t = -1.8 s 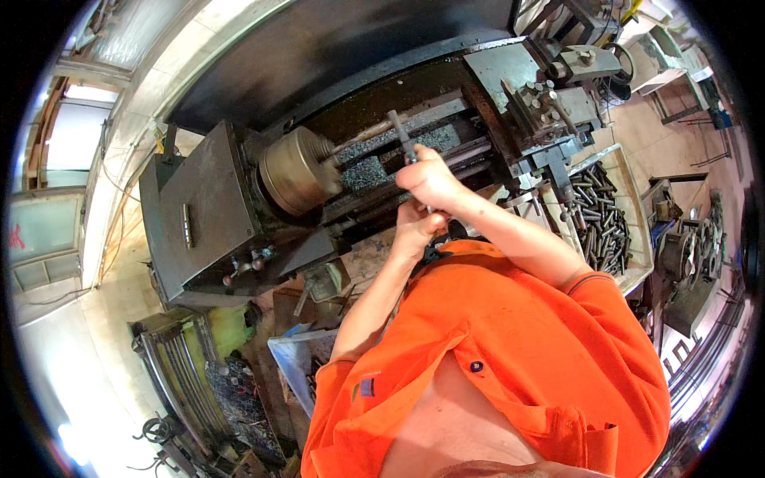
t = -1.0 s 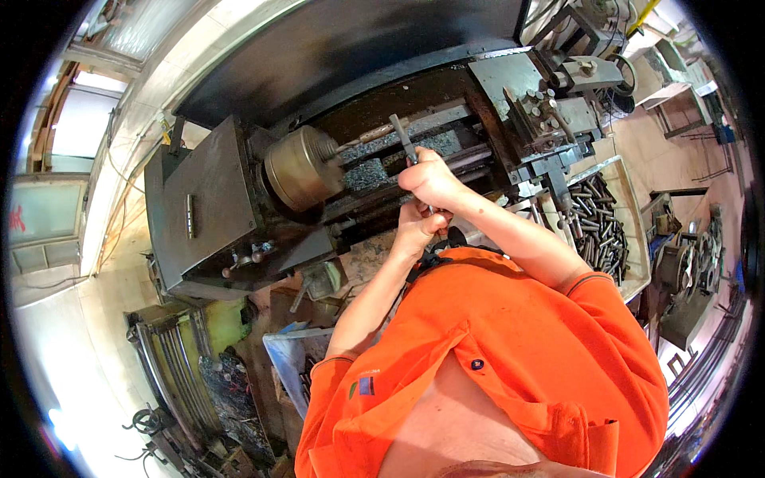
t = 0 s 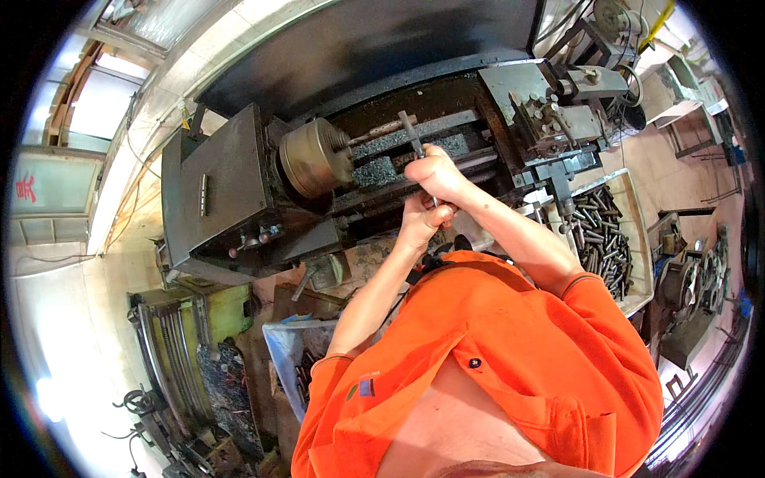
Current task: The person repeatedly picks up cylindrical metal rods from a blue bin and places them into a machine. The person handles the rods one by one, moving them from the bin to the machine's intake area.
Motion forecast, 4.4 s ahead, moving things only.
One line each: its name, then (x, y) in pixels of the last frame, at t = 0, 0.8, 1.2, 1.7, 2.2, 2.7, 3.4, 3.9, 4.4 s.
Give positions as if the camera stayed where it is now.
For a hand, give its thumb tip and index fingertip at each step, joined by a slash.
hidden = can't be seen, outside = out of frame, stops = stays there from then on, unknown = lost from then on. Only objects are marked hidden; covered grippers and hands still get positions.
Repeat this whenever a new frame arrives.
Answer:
metal pliers: (420, 152) (416, 150) (409, 154) (409, 150) (470, 153) (563, 219) (607, 277) (529, 284) (465, 299)
cylindrical metal rod: (391, 127) (387, 128) (380, 130) (380, 128) (462, 116) (589, 198) hidden hidden hidden
left hand: (450, 206)/(449, 205) (451, 204)/(446, 202) (447, 204)/(442, 202) (446, 204)/(440, 201) (476, 219)/(453, 193) (529, 262)/(522, 209) (498, 276)/(497, 265) (417, 316)/(401, 302) (330, 388)/(323, 385)
right hand: (411, 169)/(417, 167) (409, 168)/(411, 167) (404, 170)/(408, 169) (402, 169)/(409, 167) (461, 177)/(451, 161) (549, 223)/(544, 197) (607, 279)/(601, 265) (532, 288)/(515, 282) (470, 288)/(451, 290)

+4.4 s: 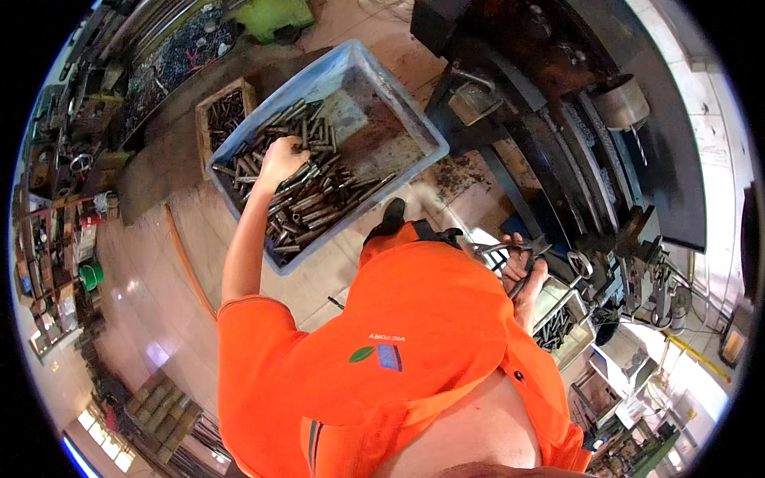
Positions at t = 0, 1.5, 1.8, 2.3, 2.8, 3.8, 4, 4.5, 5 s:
metal pliers: (519, 253) (490, 217) (507, 226) (520, 228) (525, 232) (565, 237) (581, 231) (604, 235) (615, 213)
cylindrical metal rod: hidden (485, 161) (490, 159) (517, 195) (528, 201) (575, 211) (589, 205) (611, 207) (628, 188)
left hand: (306, 153)/(300, 142) (460, 152)/(467, 163) (502, 177)/(506, 178) (533, 212)/(529, 196) (541, 214)/(539, 204) (584, 220)/(581, 217) (598, 213)/(591, 207) (599, 220)/(594, 206) (591, 250)/(590, 234)
right hand: (537, 254)/(518, 236) (491, 238)/(481, 226) (502, 245)/(493, 233) (509, 251)/(504, 243) (510, 252)/(511, 248) (552, 251)/(551, 244) (572, 245)/(567, 233) (597, 241)/(595, 234) (608, 210)/(604, 210)

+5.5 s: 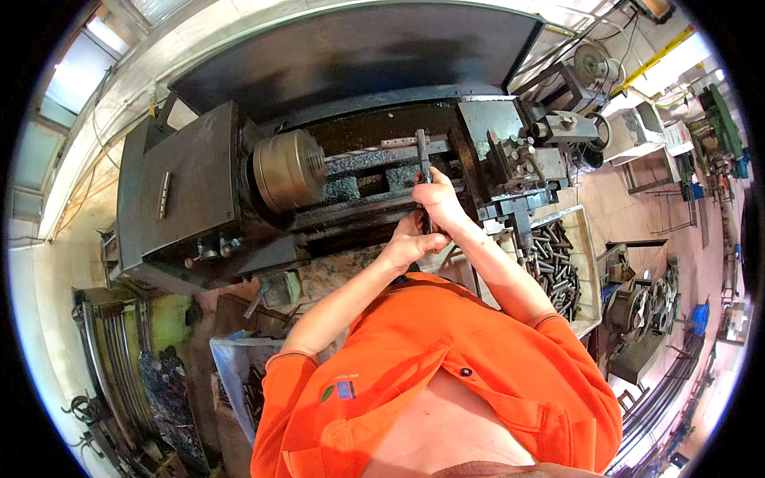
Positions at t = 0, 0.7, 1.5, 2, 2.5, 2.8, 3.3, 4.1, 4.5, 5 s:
metal pliers: (426, 176) (384, 180) (392, 179) (403, 176) (392, 173) (384, 175) (392, 172) (385, 175) (442, 185) (514, 291)
cylindrical metal rod: (403, 142) (360, 153) (369, 151) (378, 150) (367, 146) (355, 151) (366, 148) (358, 150) (439, 145) (537, 269)
left hand: (448, 238)/(443, 219) (412, 243)/(408, 237) (419, 241)/(416, 235) (420, 241)/(419, 236) (419, 234)/(415, 233) (417, 232)/(413, 233) (423, 232)/(417, 230) (418, 234)/(411, 232) (444, 253)/(427, 226) (461, 312)/(466, 276)
right hand: (416, 189)/(417, 182) (375, 199)/(380, 196) (384, 196)/(386, 192) (388, 197)/(392, 192) (379, 191)/(384, 197) (379, 191)/(382, 194) (386, 188)/(387, 190) (380, 189)/(382, 191) (429, 199)/(426, 191) (512, 291)/(508, 284)

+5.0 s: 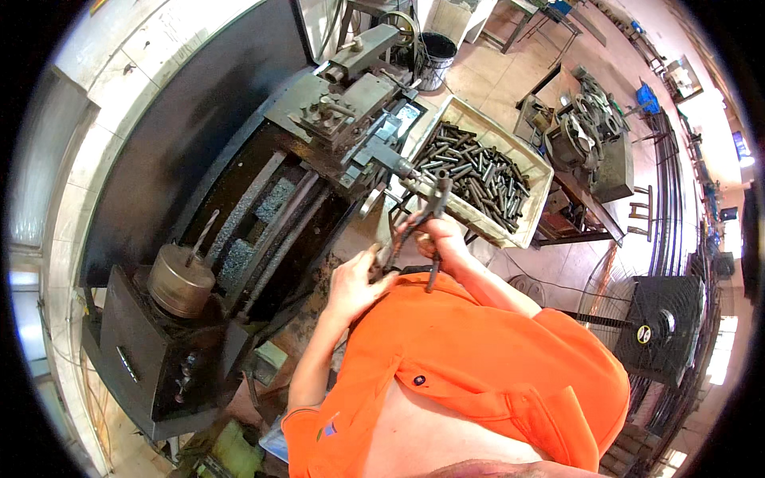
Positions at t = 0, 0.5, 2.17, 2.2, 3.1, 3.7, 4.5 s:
metal pliers: (424, 221) (485, 194) (354, 303) (351, 306) (354, 330) (351, 333) (356, 323)
cylindrical metal rod: hidden hidden (307, 438) (304, 435) (283, 367) (307, 358) (322, 340)
left hand: (393, 276)/(372, 244) (364, 316)/(346, 313) (314, 449)/(318, 439) (311, 446)/(315, 435) (297, 373)/(302, 361) (318, 341)/(306, 336) (317, 341)/(326, 331)
right hand: (423, 222)/(414, 220) (484, 184)/(462, 192) (368, 302)/(357, 308) (366, 310)/(353, 316) (381, 344)/(369, 336) (379, 349)/(370, 341) (381, 339)/(376, 328)

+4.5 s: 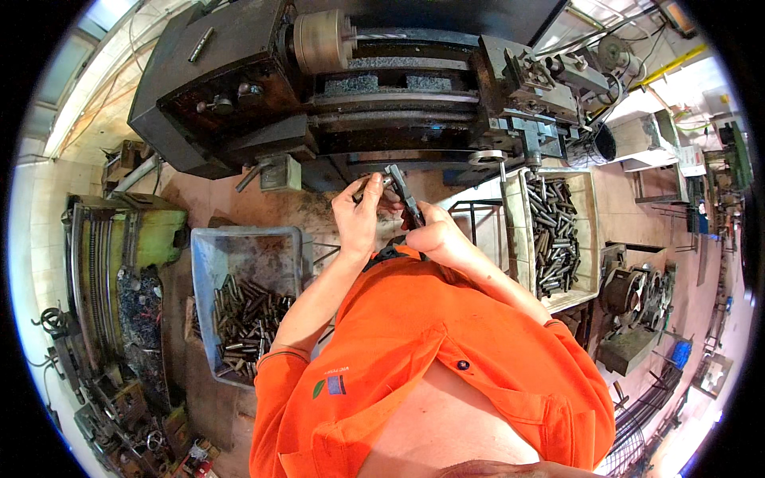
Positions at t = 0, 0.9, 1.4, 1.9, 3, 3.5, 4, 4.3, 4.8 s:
metal pliers: (409, 206) (434, 162) (445, 99) (432, 71) (402, 72) (399, 71) (396, 67) (406, 67) (400, 65)
cylindrical metal rod: (374, 185) (414, 125) (428, 65) (411, 44) (384, 47) stops
left hand: (377, 176)/(386, 183) (414, 226)/(412, 203) (452, 156)/(451, 141) (455, 120)/(448, 112) (425, 126)/(418, 122) (422, 122)/(418, 121) (419, 118)/(416, 124) (429, 116)/(423, 121) (425, 116)/(416, 120)
right hand: (412, 236)/(414, 227) (424, 176)/(420, 168) (433, 108)/(435, 105) (423, 83)/(427, 85) (394, 86)/(399, 87) (389, 87)/(395, 88) (388, 82)/(393, 83) stops

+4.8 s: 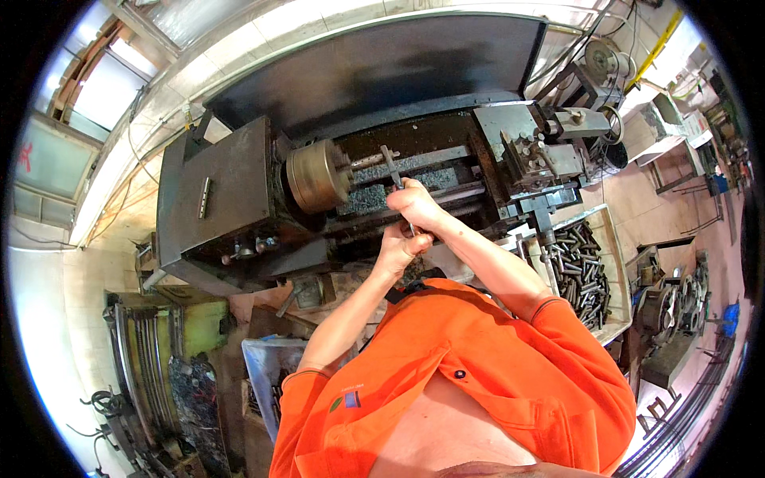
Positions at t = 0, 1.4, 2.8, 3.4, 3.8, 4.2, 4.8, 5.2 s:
metal pliers: (398, 182) (512, 255) (483, 313) (474, 325) (467, 327) (457, 328) (398, 348) (413, 338)
cylindrical metal rod: (375, 159) (541, 235) hidden hidden hidden hidden hidden hidden
cylindrical metal rod: hidden hidden hidden hidden (299, 385) (294, 394) (360, 339) (378, 333)
left hand: (433, 237)/(426, 236) (486, 305)/(475, 259) (313, 395)/(307, 390) (314, 399)/(314, 396) (314, 397)/(314, 396) (299, 394)/(298, 396) (357, 348)/(357, 343) (381, 336)/(381, 330)
right hand: (394, 199)/(398, 199) (503, 264)/(497, 248) (492, 300)/(472, 305) (483, 311)/(463, 318) (478, 311)/(459, 321) (460, 322)/(445, 323) (410, 370)/(407, 362) (418, 360)/(419, 352)

